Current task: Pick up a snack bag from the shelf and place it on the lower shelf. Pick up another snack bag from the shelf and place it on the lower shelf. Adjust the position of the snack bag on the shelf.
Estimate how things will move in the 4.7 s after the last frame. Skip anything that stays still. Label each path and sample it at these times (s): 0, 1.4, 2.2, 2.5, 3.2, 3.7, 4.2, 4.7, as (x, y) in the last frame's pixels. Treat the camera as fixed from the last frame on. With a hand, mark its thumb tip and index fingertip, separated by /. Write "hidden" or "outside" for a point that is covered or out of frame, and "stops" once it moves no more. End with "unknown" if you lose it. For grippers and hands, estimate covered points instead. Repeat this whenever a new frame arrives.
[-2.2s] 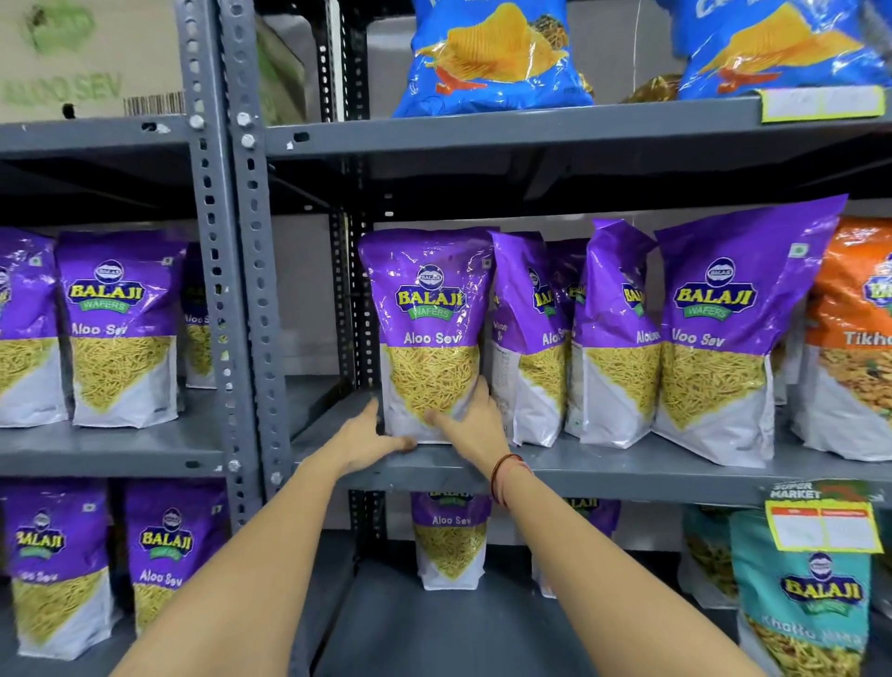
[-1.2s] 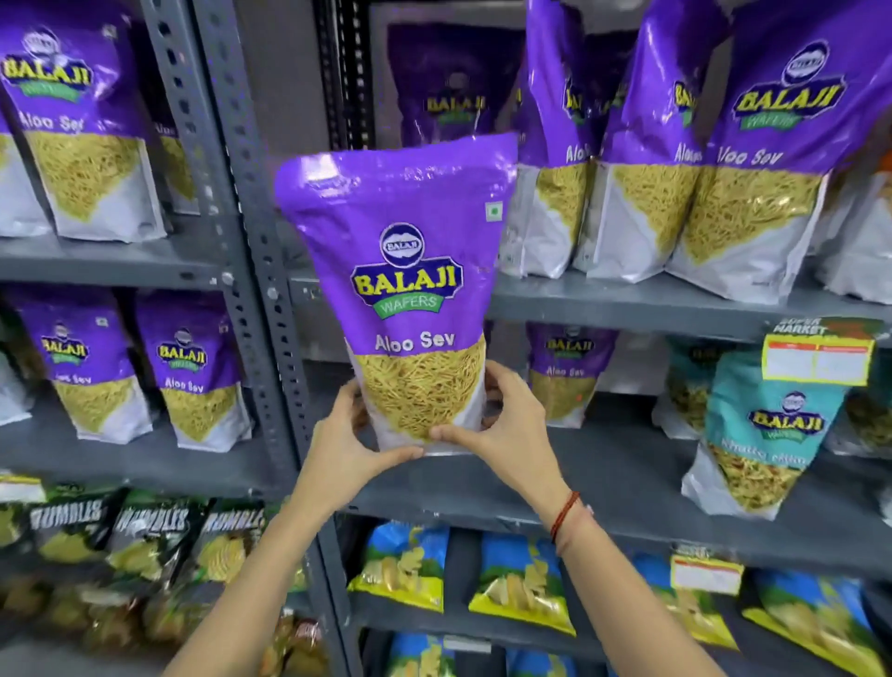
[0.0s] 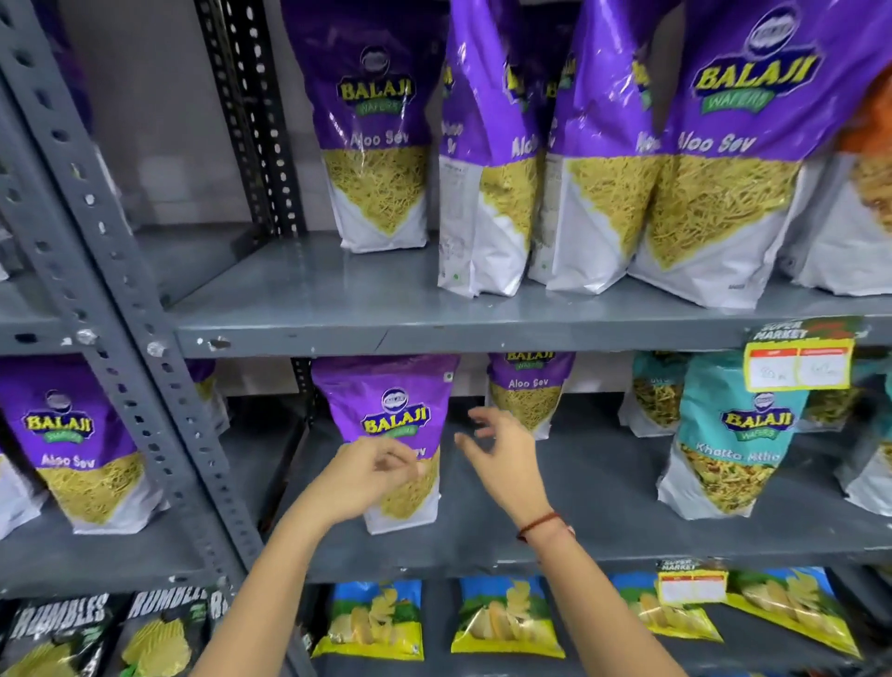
purple Balaji Aloo Sev bag: (488, 151) (465, 184) (533, 459) stops
purple Balaji Aloo Sev bag: (599, 144) (599, 144) (599, 144) (599, 144) (599, 144) (598, 141) (412, 144) (364, 146)
left hand: (428, 472)/(423, 470) (462, 382)/(451, 320) (513, 552)/(500, 503) (518, 515)/(498, 483) (612, 228)/(549, 156) (608, 239)/(542, 197) (404, 260)/(387, 227) (321, 271)/(332, 256)
right hand: (458, 435)/(470, 415) (543, 292)/(521, 270) (560, 537)/(561, 473) (558, 510)/(563, 460) (684, 233)/(673, 219) (634, 246)/(633, 207) (479, 253)/(517, 202) (384, 271)/(416, 233)

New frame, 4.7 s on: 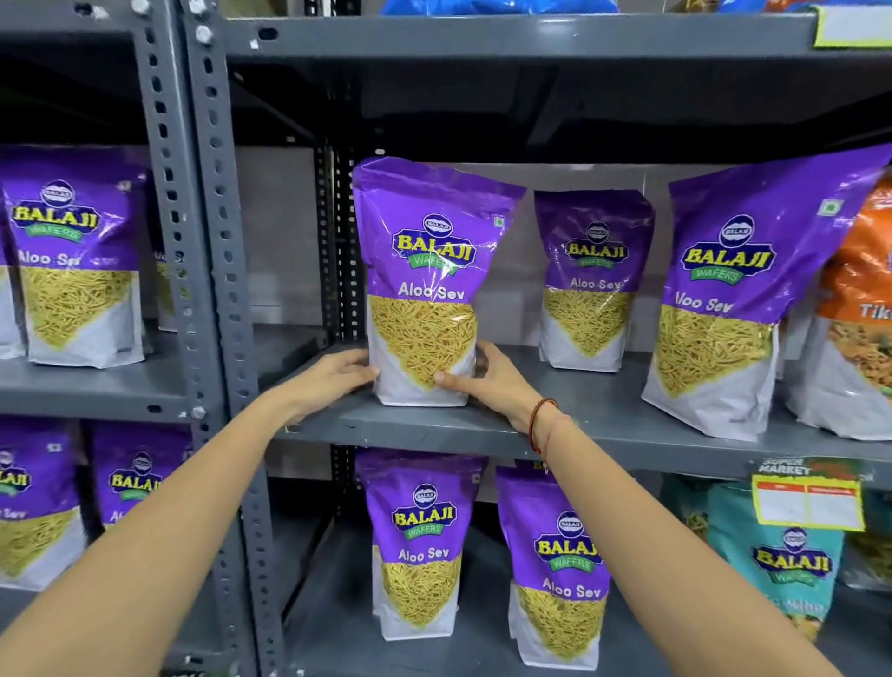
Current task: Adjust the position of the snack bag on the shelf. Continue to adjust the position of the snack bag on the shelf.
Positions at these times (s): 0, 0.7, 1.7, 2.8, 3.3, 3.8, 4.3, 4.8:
purple Balaji Aloo Sev bag: (426, 285) (415, 284) (411, 354) stops
purple Balaji Aloo Sev bag: (728, 297) (728, 297) (728, 297) (630, 294) (625, 293) (621, 292) (618, 368) (618, 368)
left hand: (381, 375)/(390, 363) (370, 391)/(378, 368) (397, 363)/(360, 320) (584, 415)/(581, 371) (589, 421)/(571, 369) (586, 420)/(569, 368) (591, 525)/(595, 510) outside/(506, 610)
right hand: (431, 380)/(459, 349) (432, 401)/(449, 369) (541, 360)/(560, 338) (653, 404)/(642, 363) (646, 401)/(635, 365) (645, 401)/(636, 368) (708, 470)/(721, 455) (583, 666)/(612, 592)

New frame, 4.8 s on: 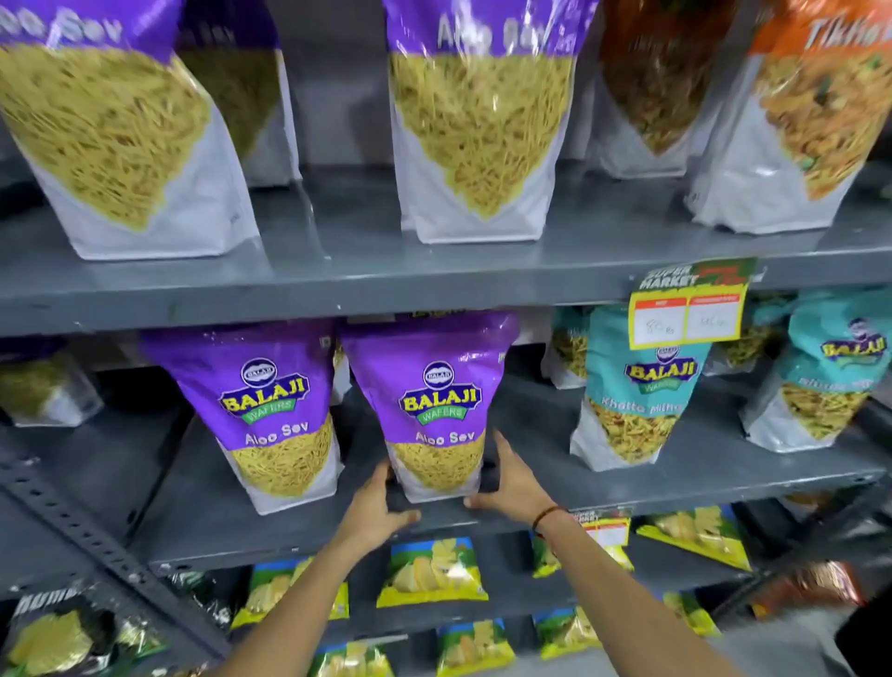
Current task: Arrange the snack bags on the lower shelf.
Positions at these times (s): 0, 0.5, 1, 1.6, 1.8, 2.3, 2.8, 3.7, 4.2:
purple Balaji Aloo Sev bag: (435, 412) (451, 409) (449, 409) (456, 408) stops
left hand: (421, 519)/(392, 464) (433, 495)/(414, 457) (428, 500)/(406, 461) (252, 530)/(228, 513) (257, 527)/(221, 487) (256, 509)/(250, 471) (244, 513)/(243, 475) (313, 522)/(308, 509) (432, 507)/(410, 449)
right hand: (461, 502)/(495, 429) (476, 493)/(487, 444) (472, 509)/(493, 448) (368, 506)/(383, 486) (305, 525)/(348, 454) (284, 508)/(319, 455) (282, 502)/(314, 454) (422, 505)/(455, 490) (453, 486)/(492, 443)

